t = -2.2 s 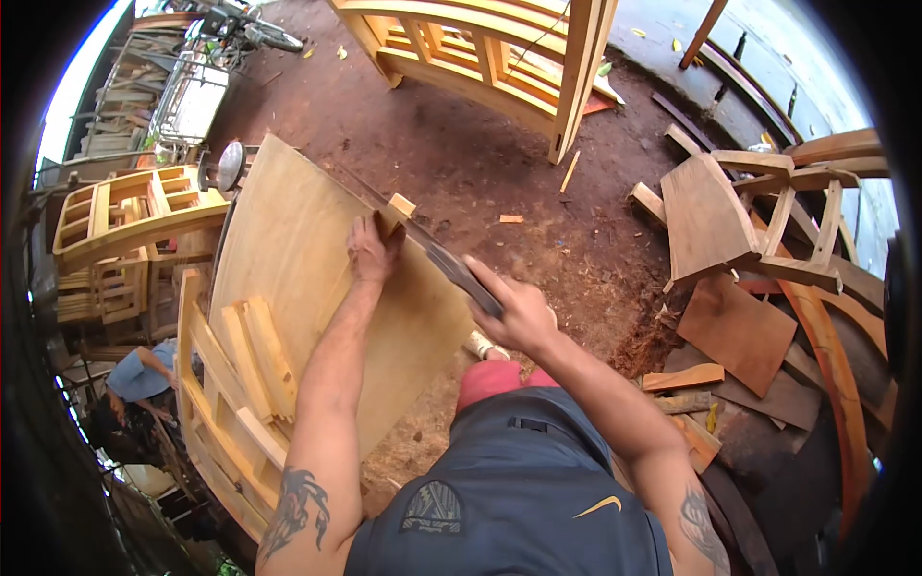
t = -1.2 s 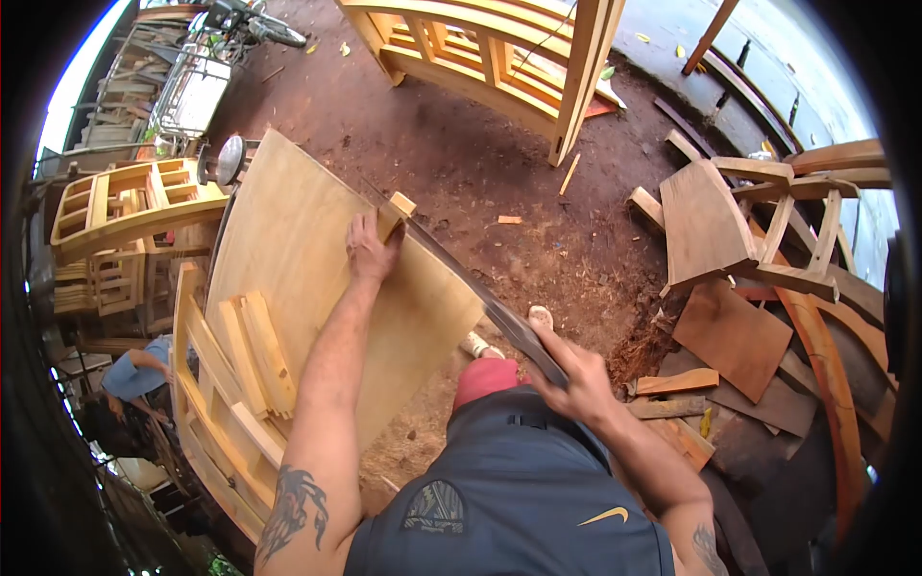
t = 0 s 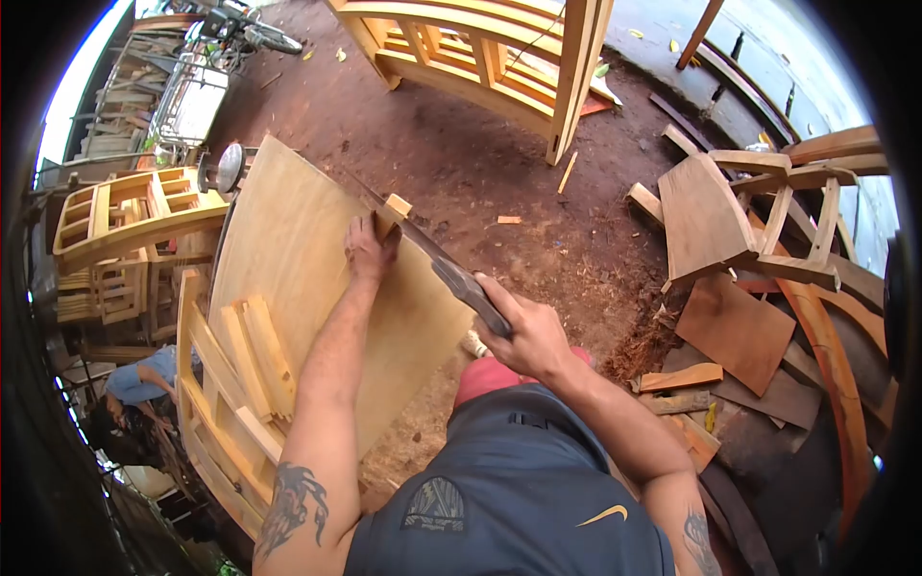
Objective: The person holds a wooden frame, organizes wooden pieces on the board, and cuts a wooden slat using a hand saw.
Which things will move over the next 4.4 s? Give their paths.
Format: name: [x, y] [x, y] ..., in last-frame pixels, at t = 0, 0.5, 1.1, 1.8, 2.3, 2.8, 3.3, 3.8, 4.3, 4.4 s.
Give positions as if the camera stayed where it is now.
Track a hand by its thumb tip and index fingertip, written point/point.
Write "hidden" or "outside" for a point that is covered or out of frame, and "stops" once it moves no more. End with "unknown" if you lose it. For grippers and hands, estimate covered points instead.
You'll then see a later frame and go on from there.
hand saw with dark handle: [436, 256] [426, 246] [422, 242] [409, 253] [475, 301] [499, 291] [478, 294] [519, 334] [485, 311] [519, 342]
light wooden slat: [380, 226] [380, 225] [380, 225] [362, 280] [367, 296] [385, 281] [381, 250] [367, 259] [357, 272] [356, 273]
left hand: [399, 228]/[376, 214] [399, 229]/[377, 214] [398, 229]/[375, 214] [403, 243]/[385, 223] [404, 257]/[387, 244] [413, 267]/[390, 245] [401, 247]/[378, 224] stops
right hand: [487, 327]/[487, 276] [475, 309]/[473, 261] [472, 308]/[473, 263] [452, 326]/[458, 270] [518, 363]/[521, 314] [534, 355]/[540, 307] [524, 356]/[527, 308] [559, 392]/[564, 341] [526, 370]/[531, 323] [553, 398]/[560, 350]

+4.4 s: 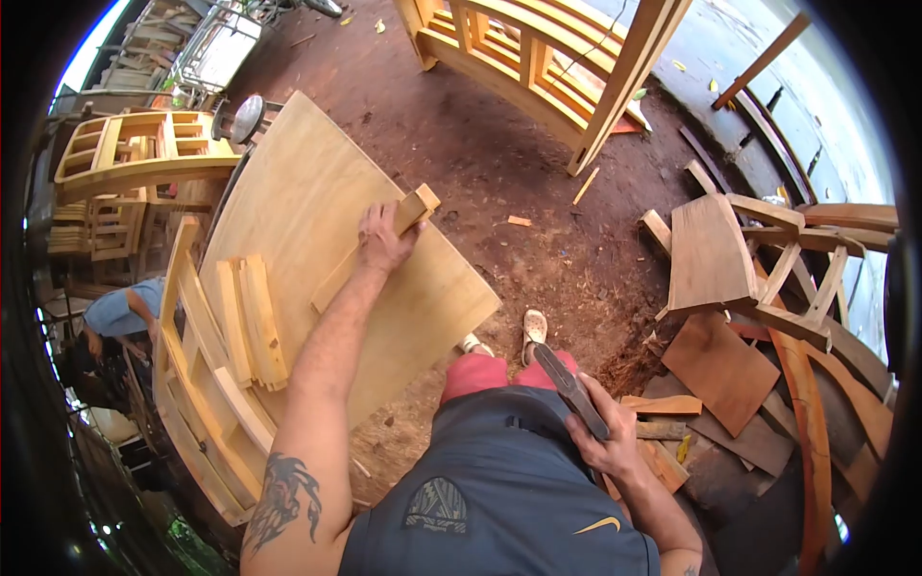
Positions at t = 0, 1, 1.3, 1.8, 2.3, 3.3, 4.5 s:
hand saw with dark handle: [539, 350] [445, 239] [529, 347] [507, 315] [459, 260] [577, 289] [555, 263]
left hand: [421, 224]/[396, 206] [420, 225]/[398, 206] [419, 224]/[396, 204] [418, 225]/[396, 205] [417, 225]/[397, 206] [410, 219]/[386, 196] [402, 230]/[378, 201]
right hand: [562, 410]/[579, 364] [479, 300]/[489, 259] [551, 404]/[564, 363] [536, 381]/[546, 339] [493, 322]/[503, 281] [601, 347]/[611, 331] [593, 352]/[603, 322]

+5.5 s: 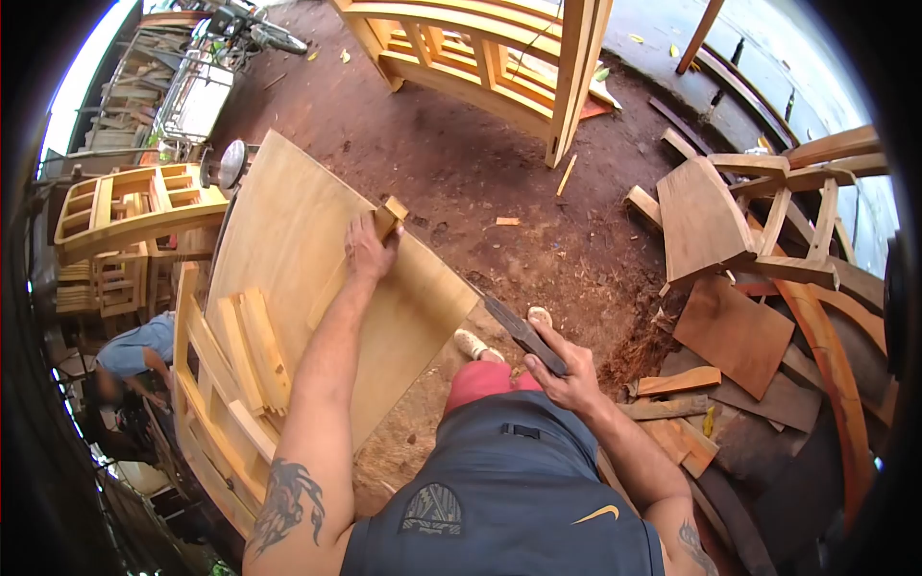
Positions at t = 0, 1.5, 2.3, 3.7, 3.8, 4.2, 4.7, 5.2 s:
hand saw with dark handle: [493, 305] [504, 325] [512, 328] [450, 269] [409, 234] [516, 341] [509, 327] [433, 259]
light wooden slat: [366, 245] [351, 267] stops
right hand: [528, 360]/[536, 320] [531, 370]/[537, 328] [532, 368]/[540, 327] [479, 313]/[483, 273] [445, 282]/[449, 245] [539, 382]/[546, 341] [533, 374]/[540, 333] [468, 309]/[471, 269]

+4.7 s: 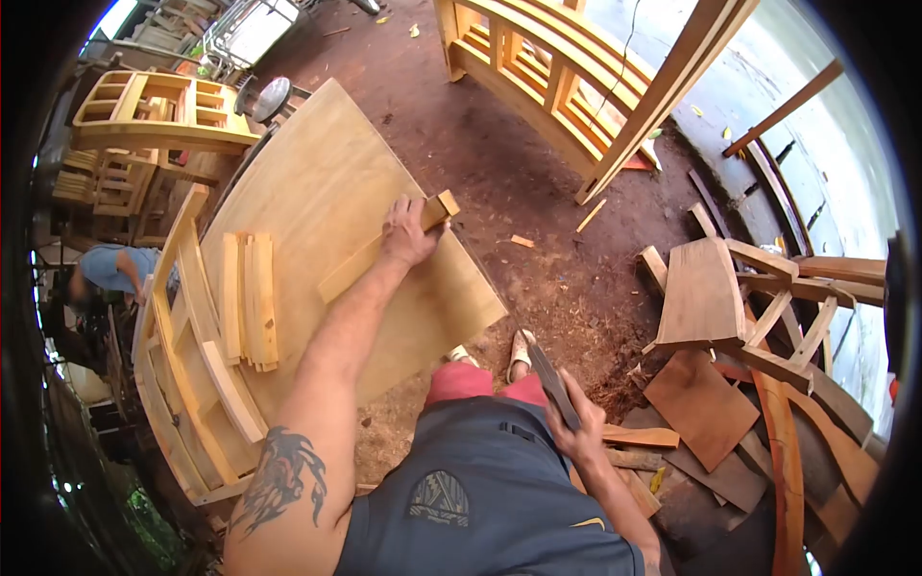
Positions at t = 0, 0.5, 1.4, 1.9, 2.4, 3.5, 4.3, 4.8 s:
hand saw with dark handle: [534, 351] [483, 267] [538, 362] [479, 269] [548, 284] [521, 315] [482, 261] [526, 334]
light wooden slat: [383, 246] [382, 247] [382, 249] [381, 246] [381, 260] [403, 242] [422, 227] [426, 225]
right hand: [544, 400]/[563, 365] [502, 325]/[517, 289] [544, 401]/[563, 365] [497, 327]/[513, 291] [568, 380]/[593, 343] [541, 376]/[558, 339] [506, 324]/[521, 290] [548, 401]/[567, 361]

